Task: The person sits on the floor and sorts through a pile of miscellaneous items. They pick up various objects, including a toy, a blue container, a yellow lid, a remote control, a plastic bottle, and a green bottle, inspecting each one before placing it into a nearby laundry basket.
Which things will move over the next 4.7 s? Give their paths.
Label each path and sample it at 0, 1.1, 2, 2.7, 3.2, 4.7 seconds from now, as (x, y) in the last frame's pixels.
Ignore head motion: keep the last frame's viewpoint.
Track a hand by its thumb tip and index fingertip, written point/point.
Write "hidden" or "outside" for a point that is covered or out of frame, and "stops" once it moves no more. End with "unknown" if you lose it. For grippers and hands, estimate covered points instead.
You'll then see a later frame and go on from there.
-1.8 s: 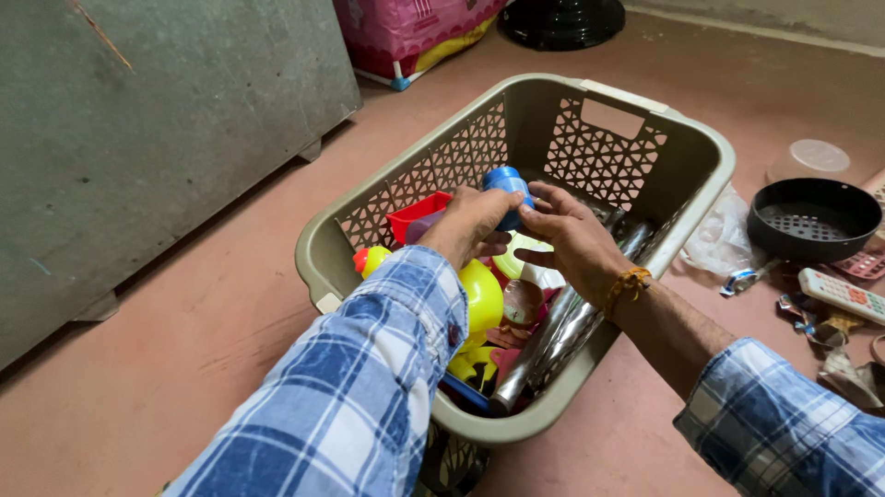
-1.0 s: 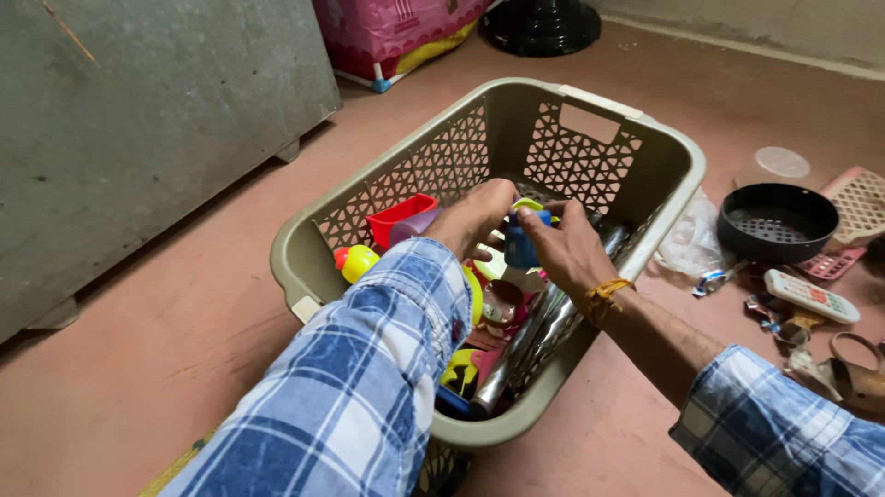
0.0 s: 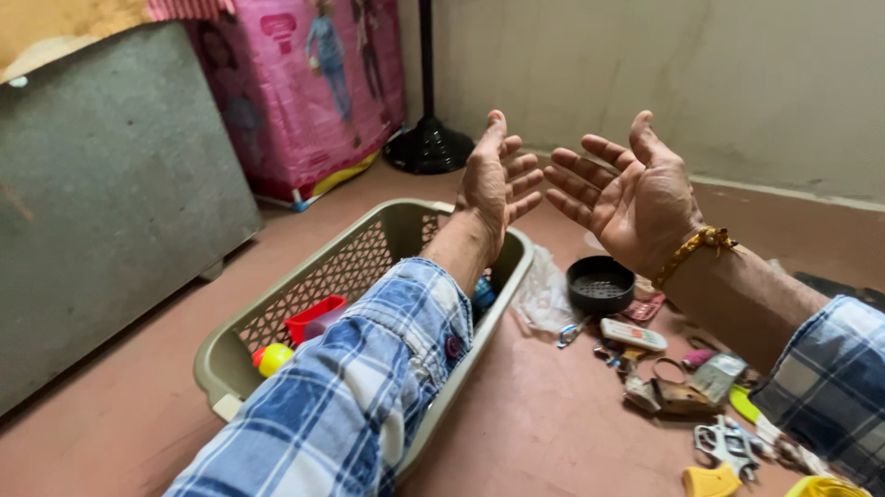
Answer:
left hand: (493, 114)/(516, 141) outside outside outside (812, 88)/outside (770, 268)/(784, 292)
right hand: (649, 113)/(581, 140) outside outside outside outside outside

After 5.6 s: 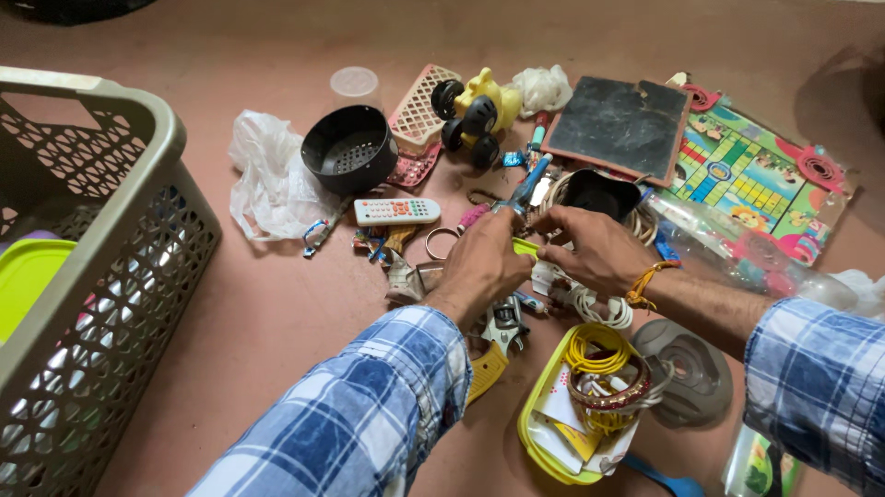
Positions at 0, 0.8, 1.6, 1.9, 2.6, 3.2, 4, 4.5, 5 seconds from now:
small yellow-green plastic lid: (524, 248) (520, 255) (519, 243) (510, 211) (498, 121) (462, 30) (285, 58) outside outside
left hand: (529, 254)/(514, 228) (521, 285)/(509, 251) (515, 242)/(497, 240) (490, 183)/(491, 223) (455, 139)/(479, 167) (430, 100)/(434, 148) (303, 104)/(334, 73) outside/(363, 75) outside/(281, 46)
right hand: (541, 250)/(538, 227) (525, 282)/(525, 252) (523, 256)/(534, 245) (521, 238)/(526, 228) (532, 187)/(515, 205) (546, 72)/(526, 100) (460, 67)/(443, 62) (488, 16)/(465, 39) (459, 4)/(437, 45)

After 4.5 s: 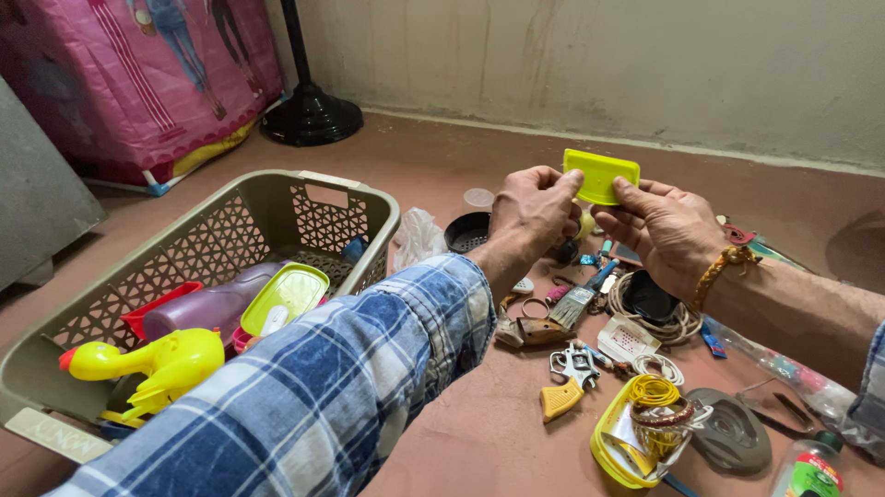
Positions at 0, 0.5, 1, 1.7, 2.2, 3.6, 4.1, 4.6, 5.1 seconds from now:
small yellow-green plastic lid: (600, 177) (591, 155) (596, 141) (583, 159) (591, 174) (341, 191) (250, 254) (245, 298) (246, 324)
left hand: (580, 169)/(578, 191) (562, 155)/(562, 181) (574, 148)/(570, 173) (573, 172)/(573, 190) (577, 182)/(574, 198) (315, 201)/(338, 231) (224, 274)/(243, 301) (216, 323)/(225, 341) (214, 340)/(220, 359)
right hand: (623, 178)/(608, 182) (616, 175)/(604, 184) (630, 153)/(618, 171) (623, 164)/(616, 185) (627, 179)/(620, 197) (370, 191)/(369, 207) (275, 249)/(280, 264) (263, 295)/(267, 311) (256, 317)/(273, 307)

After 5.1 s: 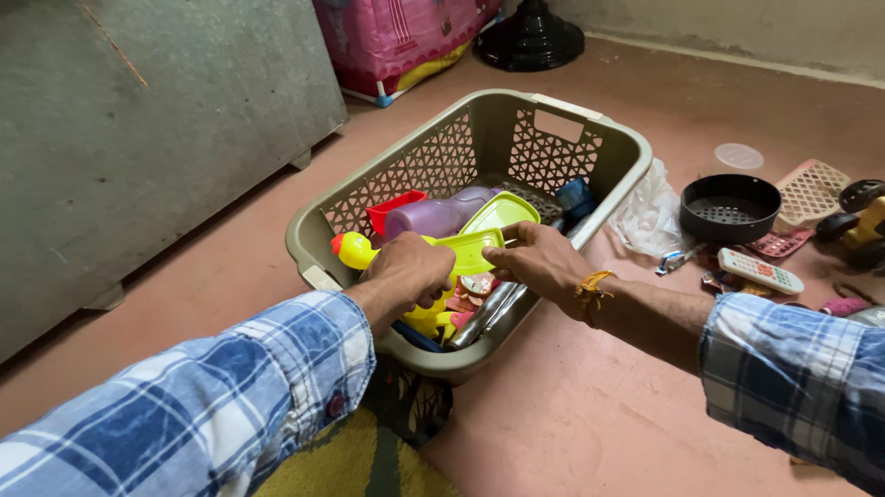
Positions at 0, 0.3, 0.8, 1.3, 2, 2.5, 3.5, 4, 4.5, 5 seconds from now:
small yellow-green plastic lid: (467, 253) (495, 290) stops
left hand: (443, 263)/(444, 284) (452, 262)/(442, 279) (570, 149)/(543, 165) (798, 67)/(748, 122) outside outside unknown
right hand: (484, 250)/(493, 242) (491, 249)/(512, 230) (625, 147)/(604, 149) outside outside unknown

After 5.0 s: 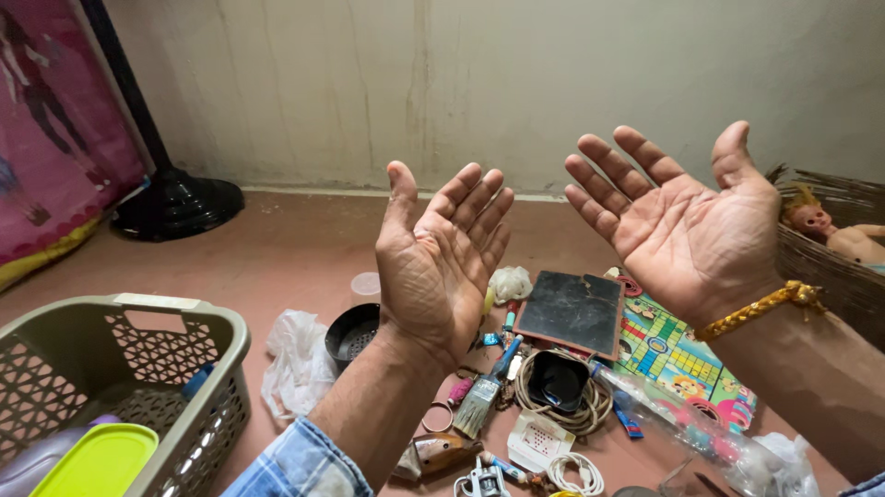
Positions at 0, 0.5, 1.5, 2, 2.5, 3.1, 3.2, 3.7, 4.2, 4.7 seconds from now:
white remote control: (413, 382) (413, 382) (413, 382) (413, 382) (413, 382) (413, 382) (401, 388) (408, 379) (418, 343) (410, 261)
left hand: (386, 171)/(481, 168) (391, 217)/(472, 210) (361, 282)/(414, 277) (390, 321)/(386, 317) (389, 386)/(376, 349) (379, 414)/(386, 381) (376, 402)/(382, 392) (374, 390)/(378, 374) (386, 370)/(378, 345) (370, 307)/(363, 306)
right hand: (750, 120)/(620, 137) (677, 169)/(581, 182) (543, 252)/(487, 266) (474, 294)/(435, 310) (406, 350)/(409, 347) (402, 418)/(392, 372) (396, 415)/(380, 373) (402, 407)/(400, 377) (422, 373)/(436, 364) (390, 315)/(403, 320)

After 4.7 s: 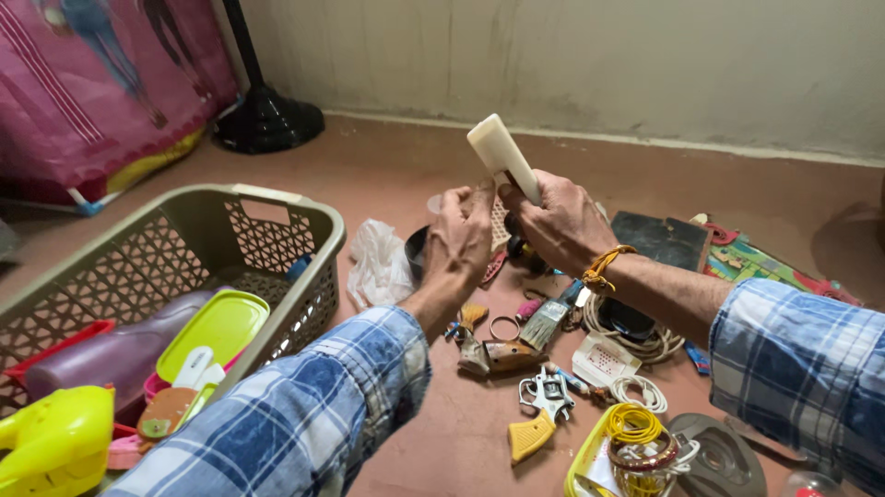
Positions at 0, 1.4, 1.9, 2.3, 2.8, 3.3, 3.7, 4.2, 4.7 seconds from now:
white remote control: (506, 160) (478, 84) (435, 75) (470, 105) (490, 115) (499, 163) (434, 148) (466, 132) (427, 104)
left hand: (484, 178)/(466, 190) (463, 104)/(448, 136) (421, 95)/(393, 111) (446, 138)/(402, 119) (406, 108)/(417, 163) (429, 114)/(471, 191) (412, 150)/(422, 184) (439, 185)/(443, 148) (377, 158)/(375, 153)
right hand: (504, 186)/(510, 198) (439, 150)/(440, 124) (443, 135)/(480, 50) (441, 70)/(462, 53) (534, 24)/(515, 82) (501, 73)/(494, 115) (475, 108)/(481, 134) (454, 181)/(455, 160) (401, 155)/(417, 131)

